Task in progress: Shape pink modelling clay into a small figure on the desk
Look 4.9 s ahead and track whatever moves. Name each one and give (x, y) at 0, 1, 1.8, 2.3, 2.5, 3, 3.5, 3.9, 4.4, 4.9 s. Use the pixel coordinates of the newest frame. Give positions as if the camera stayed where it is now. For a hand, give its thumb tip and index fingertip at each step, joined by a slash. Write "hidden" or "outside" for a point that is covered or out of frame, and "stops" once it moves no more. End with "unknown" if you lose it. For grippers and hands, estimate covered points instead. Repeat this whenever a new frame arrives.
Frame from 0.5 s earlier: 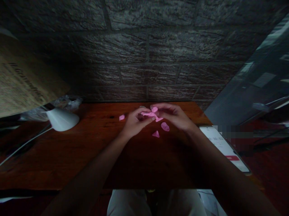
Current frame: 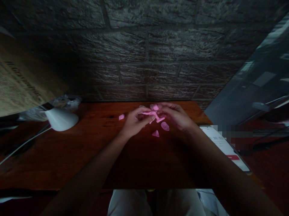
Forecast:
right hand: (157, 107)/(154, 106) (155, 112)/(153, 107) (155, 112)/(152, 107) (155, 115)/(152, 108) (154, 117)/(152, 109) (154, 110)/(152, 108) (155, 109)/(152, 108) (155, 109)/(153, 108) (154, 111)/(152, 109) (154, 113)/(152, 111)

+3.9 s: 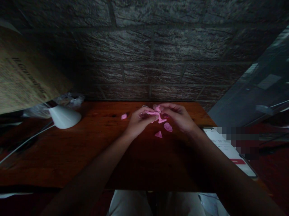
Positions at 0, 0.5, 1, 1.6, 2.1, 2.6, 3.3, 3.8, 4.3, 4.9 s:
left hand: (158, 117)/(156, 114) (158, 118)/(154, 113) (158, 117)/(153, 113) (157, 115)/(154, 109) (155, 110)/(156, 108) (157, 111)/(156, 109) (156, 111)/(157, 111) (155, 111)/(154, 112) (155, 110)/(154, 110) (154, 110)/(152, 108)

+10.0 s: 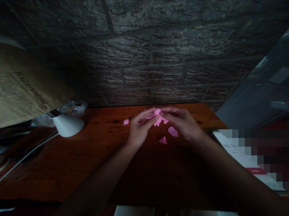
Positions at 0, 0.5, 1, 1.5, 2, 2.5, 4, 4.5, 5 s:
left hand: (159, 118)/(155, 109) (159, 118)/(155, 110) (157, 116)/(155, 107) (155, 114)/(154, 108) (156, 115)/(154, 108) (156, 114)/(155, 108) (153, 113)/(153, 110) stops

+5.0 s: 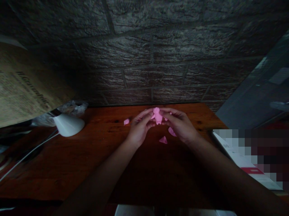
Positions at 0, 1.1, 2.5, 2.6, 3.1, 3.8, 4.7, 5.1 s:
pink clay figure body: (158, 118) (159, 116) (153, 115) (152, 114) (155, 117) (156, 117) (155, 119) (153, 121)
small pink clay ball: (156, 110) (157, 110) (151, 110) (150, 109) (152, 111) (152, 111) (153, 115) (152, 116)
triangular pink clay piece: (163, 140) (163, 140) (163, 140) (162, 141) (173, 107) (164, 113) (162, 119) (160, 121)
left hand: (154, 114)/(155, 110) (160, 118)/(157, 108) (152, 116)/(146, 105) (152, 116)/(146, 106) (155, 119)/(150, 108) (156, 118)/(151, 109) (155, 121)/(151, 112) (154, 123)/(151, 114)
right hand: (160, 112)/(157, 111) (160, 112)/(159, 111) (161, 146)/(160, 140) (161, 146)/(160, 141) (173, 105)/(171, 105) (165, 110)/(163, 109) (170, 111)/(168, 115) (169, 113)/(167, 116)

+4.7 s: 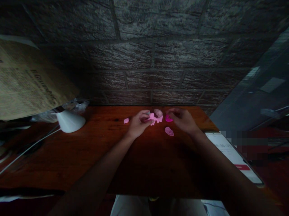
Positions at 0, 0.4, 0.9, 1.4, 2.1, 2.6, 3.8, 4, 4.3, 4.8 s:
pink clay figure body: (154, 119) (152, 121) (153, 121) (151, 121) (152, 122) (152, 122) (150, 116) (151, 116) (152, 117) (150, 115)
triangular pink clay piece: (160, 119) (159, 121) (159, 121) (158, 122) (158, 124) (158, 124) (154, 108) (156, 108) (156, 108) (153, 107)
left hand: (154, 121)/(150, 113) (153, 123)/(150, 115) (153, 123)/(151, 116) (150, 122)/(150, 114) (153, 123)/(151, 116) (153, 123)/(152, 118) (149, 112)/(150, 113) (150, 114)/(151, 112) (152, 115)/(151, 112) (149, 113)/(150, 113)
right hand: (168, 113)/(166, 116) (167, 114)/(164, 117) (167, 114)/(165, 117) (167, 114)/(165, 117) (166, 114)/(165, 118) (162, 118)/(160, 119) (155, 120)/(152, 119) (157, 118)/(153, 117) (157, 118)/(153, 116) (155, 119)/(154, 118)

